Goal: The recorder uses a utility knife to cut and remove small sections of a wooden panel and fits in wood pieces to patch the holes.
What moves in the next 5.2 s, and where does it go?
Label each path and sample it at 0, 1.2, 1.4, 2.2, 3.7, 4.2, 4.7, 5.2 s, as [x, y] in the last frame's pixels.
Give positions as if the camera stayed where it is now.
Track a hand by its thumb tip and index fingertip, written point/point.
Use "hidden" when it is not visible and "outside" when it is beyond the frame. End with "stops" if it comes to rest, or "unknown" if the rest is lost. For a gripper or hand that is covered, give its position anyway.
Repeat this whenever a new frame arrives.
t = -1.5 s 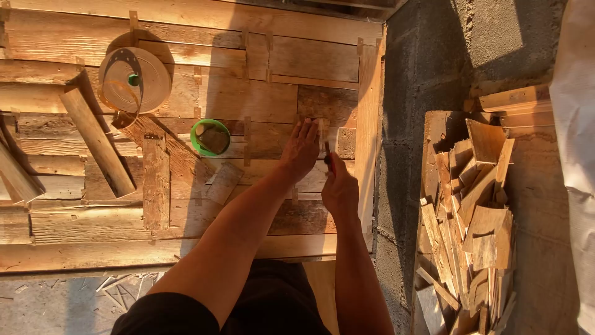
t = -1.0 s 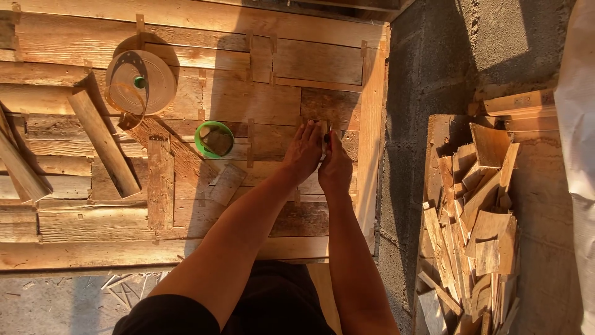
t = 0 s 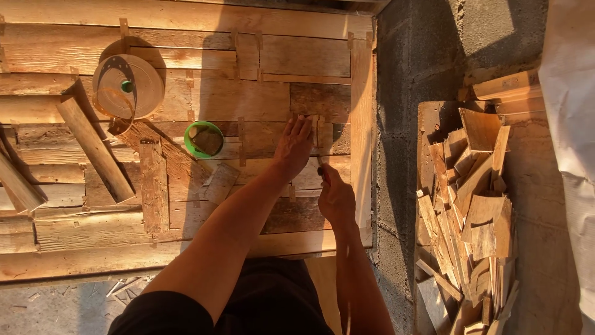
red utility knife: [322, 172] [315, 204] [315, 204] [315, 204] [315, 204] [315, 204] [306, 218] [305, 237]
small wood veneer patch: [309, 128] [290, 147] [292, 148] [302, 171] [333, 145] [326, 165] [294, 142] [301, 141]
left hand: [309, 141]/[310, 126] [282, 141]/[281, 130] [285, 143]/[283, 131] [301, 158]/[302, 147] [320, 159]/[331, 144] [328, 155]/[326, 137] [283, 137]/[282, 133] [294, 143]/[297, 127]
right hand: [326, 182]/[325, 165] [313, 134]/[311, 129] [300, 136]/[298, 138] [315, 188]/[314, 179] [350, 153]/[348, 153] [345, 163]/[338, 161] [299, 213]/[314, 193] [314, 228]/[309, 216]

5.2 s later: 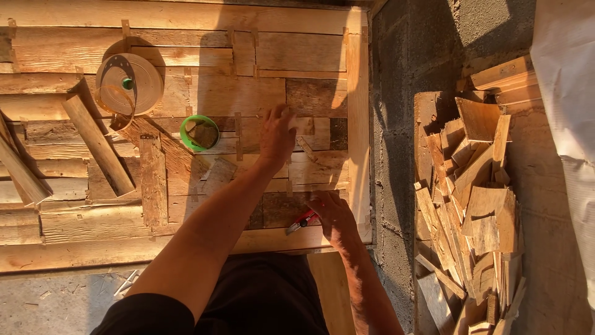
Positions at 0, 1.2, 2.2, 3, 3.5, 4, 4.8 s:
red utility knife: [303, 221] [317, 183] [319, 138] [319, 134] [319, 135] [321, 148] [327, 165]
left hand: [292, 128]/[295, 112] [303, 124]/[306, 125] [304, 148]/[311, 135] [303, 145]/[310, 128] [303, 146]/[311, 125] [303, 146]/[311, 126] [300, 137]/[304, 131]
right hand: [313, 213]/[307, 200] [320, 193]/[322, 187] [323, 156]/[324, 133] [322, 151]/[325, 130] [326, 154]/[326, 131] [326, 172]/[327, 144] [329, 178]/[331, 166]

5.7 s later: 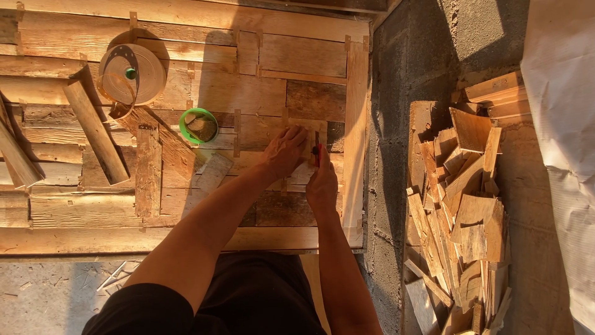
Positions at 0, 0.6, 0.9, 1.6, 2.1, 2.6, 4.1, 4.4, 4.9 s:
red utility knife: [317, 151] [313, 146] [313, 146] [311, 146] [322, 162] [306, 192] [312, 202] stops
small wood veneer patch: [306, 140] [305, 140] [305, 140] [305, 141] [307, 138] [296, 142] [332, 140] stops
left hand: [304, 161]/[306, 136] [302, 153]/[309, 131] [303, 154]/[309, 133] [302, 153]/[306, 133] [298, 151]/[303, 139] [292, 153]/[299, 129] [316, 157]/[324, 143] [317, 155]/[325, 141] [316, 155]/[324, 139]
right hand: [318, 170]/[324, 145] [316, 164]/[321, 139] [316, 163]/[321, 139] [314, 169]/[318, 139] [324, 174]/[325, 161] [313, 203]/[314, 193] [343, 145]/[345, 143] [343, 144]/[343, 141] [340, 151]/[341, 141]

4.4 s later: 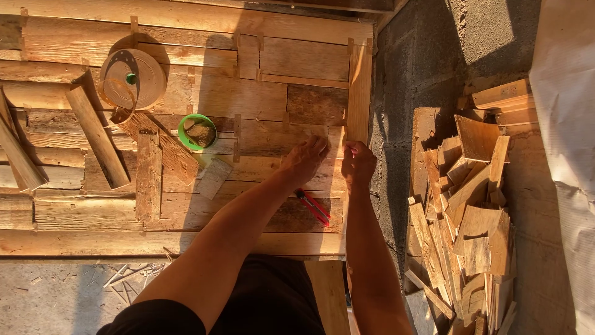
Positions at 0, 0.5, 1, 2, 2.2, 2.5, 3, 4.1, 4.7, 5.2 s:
long wooden border strip: [357, 136] [357, 134] [359, 133] [359, 134] [360, 133] [360, 135] [357, 133] [359, 133] [359, 136] [343, 150]
left hand: [319, 158]/[327, 144] [318, 158]/[327, 141] [320, 158]/[328, 142] [320, 161]/[329, 146] [320, 160]/[329, 147] [320, 161]/[331, 147] [319, 164]/[327, 145] [315, 167]/[334, 156] [277, 186]/[286, 168] [190, 226]/[185, 214]
right hand: [346, 147]/[347, 144] [343, 154]/[344, 144] [343, 155]/[345, 123] [345, 153]/[344, 126] [344, 152]/[345, 127] [342, 153]/[344, 126] [343, 152]/[344, 123] [349, 145]/[348, 128] stops

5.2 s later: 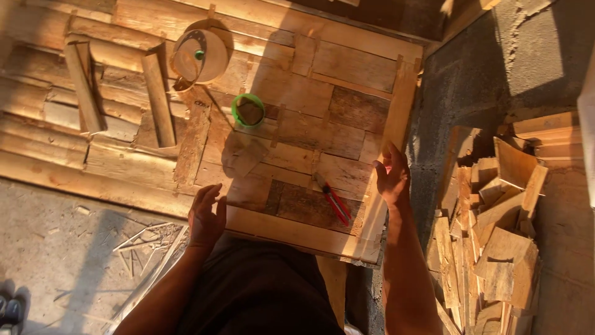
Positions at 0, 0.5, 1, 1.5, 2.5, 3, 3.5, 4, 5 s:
red utility knife: [335, 202] [318, 197] [299, 205] [208, 193] [167, 134] [184, 148] [201, 164] [205, 170] [215, 184]
roll of brown paper tape: [201, 55] [201, 55] [199, 73] [217, 71] [209, 67] stops
strip of brown paper tape: hidden hidden hidden hidden hidden hidden [167, 157] [206, 160] [233, 159]
left hand: [223, 197]/[221, 185] [184, 167]/[183, 167] [175, 93]/[171, 90] [184, 80]/[182, 73] [165, 139]/[170, 122] [161, 144]/[160, 121] [163, 151]/[163, 130] [166, 161]/[163, 159] [204, 175]/[208, 179]
right hand: [375, 161]/[386, 143] [315, 206]/[324, 191] [296, 211]/[305, 206] [208, 204]/[219, 195] [186, 141]/[178, 131] [197, 158]/[196, 149] [212, 170]/[217, 161] [193, 163]/[195, 170] [238, 185]/[236, 189]

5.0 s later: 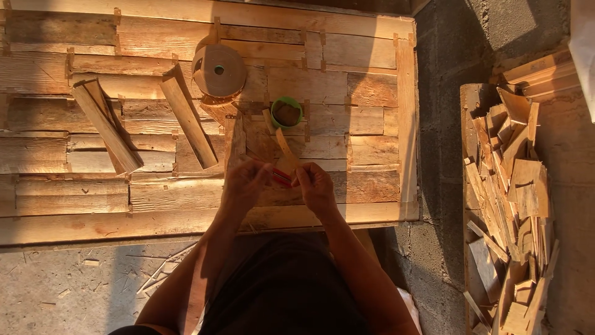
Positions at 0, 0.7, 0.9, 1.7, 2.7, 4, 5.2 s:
red utility knife: [279, 176] [279, 176] [279, 176] [279, 176] [279, 176] [279, 176] [262, 169]
strip of brown paper tape: [285, 149] [289, 139] [289, 110] [285, 119] [298, 108] [271, 110] [243, 159]
left hand: [270, 168]/[271, 172] [278, 122]/[277, 117] [276, 91]/[274, 87] [291, 117]/[267, 116] [268, 102]/[259, 115] [271, 109]/[270, 115] [243, 149]/[229, 133]
right hand: [298, 170]/[294, 176] [300, 154]/[298, 162] [300, 128]/[298, 136] [293, 127]/[296, 136] [309, 122]/[307, 127] [281, 142]/[279, 109] [272, 182]/[273, 166]

